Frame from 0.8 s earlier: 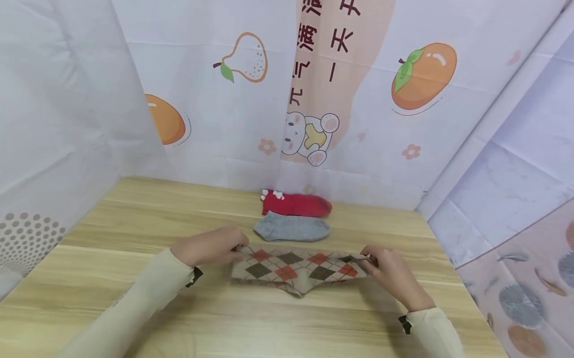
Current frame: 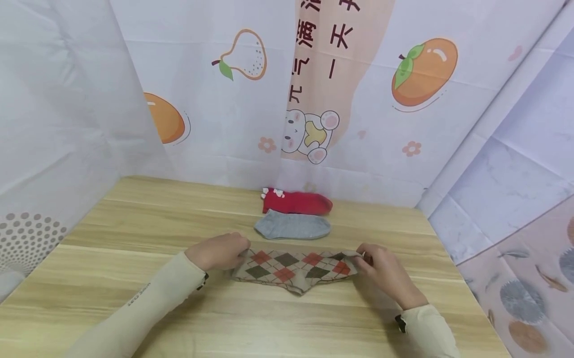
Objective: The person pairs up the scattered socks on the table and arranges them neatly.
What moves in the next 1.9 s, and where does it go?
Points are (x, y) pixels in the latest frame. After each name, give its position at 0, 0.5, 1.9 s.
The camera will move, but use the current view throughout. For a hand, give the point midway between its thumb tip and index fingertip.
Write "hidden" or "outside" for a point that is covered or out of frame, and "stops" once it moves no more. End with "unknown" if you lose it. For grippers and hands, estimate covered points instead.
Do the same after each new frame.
beige argyle socks: (297, 267) (298, 267) (296, 255)
left hand: (239, 262) (248, 253) (270, 273)
right hand: (354, 263) (357, 257) (316, 270)

